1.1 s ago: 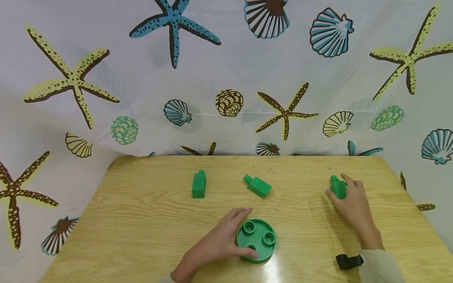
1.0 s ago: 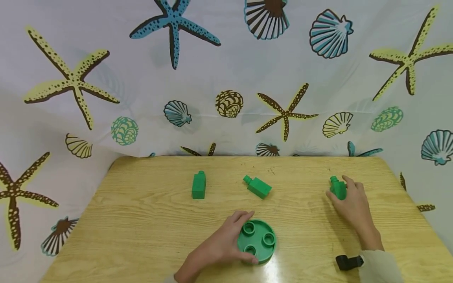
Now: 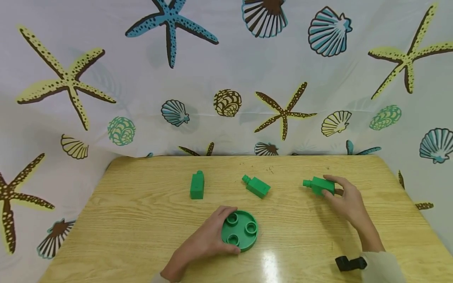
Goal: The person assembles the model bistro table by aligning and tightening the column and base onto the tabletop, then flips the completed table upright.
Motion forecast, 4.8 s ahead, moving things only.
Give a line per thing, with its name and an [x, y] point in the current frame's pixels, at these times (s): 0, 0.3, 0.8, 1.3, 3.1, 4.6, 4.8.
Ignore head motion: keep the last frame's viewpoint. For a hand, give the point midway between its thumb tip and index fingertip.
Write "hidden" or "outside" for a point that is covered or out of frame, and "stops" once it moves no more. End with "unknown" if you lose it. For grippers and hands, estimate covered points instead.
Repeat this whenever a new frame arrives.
round green top with three sockets: [239, 231] [235, 226] [233, 221] stops
green threaded leg: [320, 186] [312, 183] [295, 183] [279, 190] [248, 208] stops
left hand: [227, 219] [223, 213] [222, 209] stops
right hand: [302, 179] [294, 176] [283, 178] [266, 181] [235, 199] stops

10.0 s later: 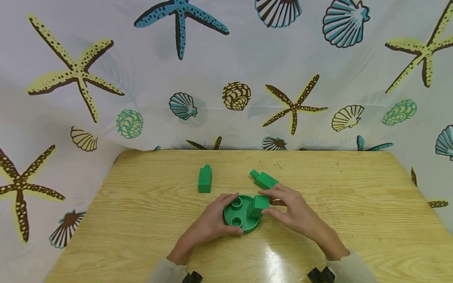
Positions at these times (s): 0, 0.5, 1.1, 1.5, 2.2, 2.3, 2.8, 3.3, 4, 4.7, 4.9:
round green top with three sockets: [241, 215] [242, 215] [239, 216] [236, 216] [220, 217] [220, 217] [221, 215] [230, 214] [238, 210] [239, 206] [239, 206]
green threaded leg: [259, 206] [259, 206] [254, 209] [243, 216] [217, 225] [216, 225] [215, 224] [213, 212] [222, 199] stops
green threaded leg: [205, 179] [205, 179] [205, 179] [205, 179] [205, 179] [205, 179] [215, 174] [254, 173] [286, 182] [278, 183] [271, 188]
left hand: [228, 204] [228, 204] [232, 199] [237, 204] [213, 216] [212, 215] [212, 215] [209, 201] [216, 189] stops
right hand: [245, 197] [243, 197] [242, 198] [238, 186] [200, 173] [199, 173] [207, 169] [242, 163] [266, 173] [266, 174] [259, 178]

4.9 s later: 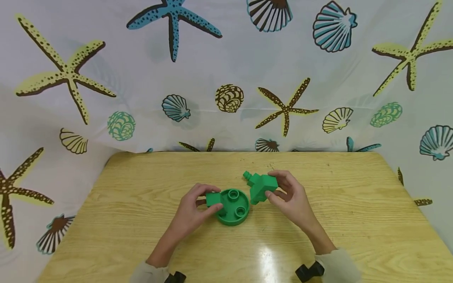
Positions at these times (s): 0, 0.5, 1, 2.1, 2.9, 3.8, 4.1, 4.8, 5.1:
green threaded leg: [264, 189] [249, 198] [245, 203] [244, 208] [241, 209] [234, 205] [235, 204] [241, 202] [244, 203]
right hand: [252, 179] [239, 189] [234, 194] [234, 197] [230, 200] [223, 196] [220, 194] [228, 192] [231, 194]

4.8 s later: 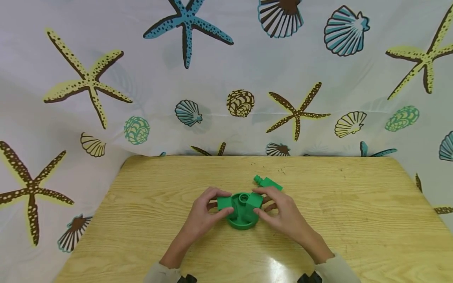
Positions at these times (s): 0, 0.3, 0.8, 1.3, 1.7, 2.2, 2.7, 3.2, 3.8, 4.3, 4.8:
round green top with three sockets: [242, 211] [242, 211] [242, 211] [242, 211] [242, 211] [242, 211] [243, 211] [245, 210] [249, 204] [251, 206] [254, 208]
green threaded leg: [226, 206] [227, 205] [227, 206] [227, 206] [226, 205] [226, 205] [220, 201] [224, 200] [238, 184] [244, 183] [252, 185]
green threaded leg: [252, 205] [254, 207] [254, 210] [254, 212] [254, 212] [254, 211] [254, 211] [254, 210] [244, 208] [243, 207] [240, 204]
green threaded leg: [269, 185] [269, 185] [269, 185] [269, 185] [269, 185] [269, 185] [268, 187] [269, 187] [285, 190] [287, 184] [280, 191]
left hand: [220, 195] [221, 195] [220, 195] [221, 195] [221, 195] [221, 195] [237, 203] [243, 203] [234, 200] [234, 201] [230, 197]
right hand: [239, 195] [241, 197] [241, 202] [240, 203] [239, 205] [241, 201] [256, 181] [258, 185] [270, 186] [275, 177] [268, 182]

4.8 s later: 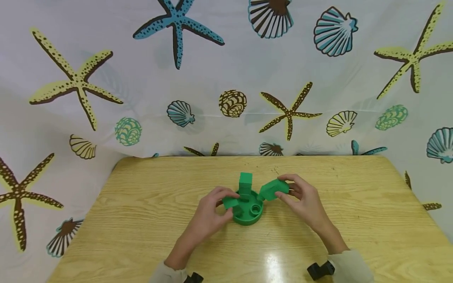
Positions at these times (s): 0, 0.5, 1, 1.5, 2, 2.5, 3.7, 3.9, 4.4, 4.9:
green threaded leg: [273, 190] [263, 201] [261, 203] [261, 203] [259, 205] [259, 205] [253, 208] [252, 208] stops
right hand: [261, 182] [249, 191] [246, 193] [244, 194] [243, 197] [243, 196] [239, 199] [238, 199] stops

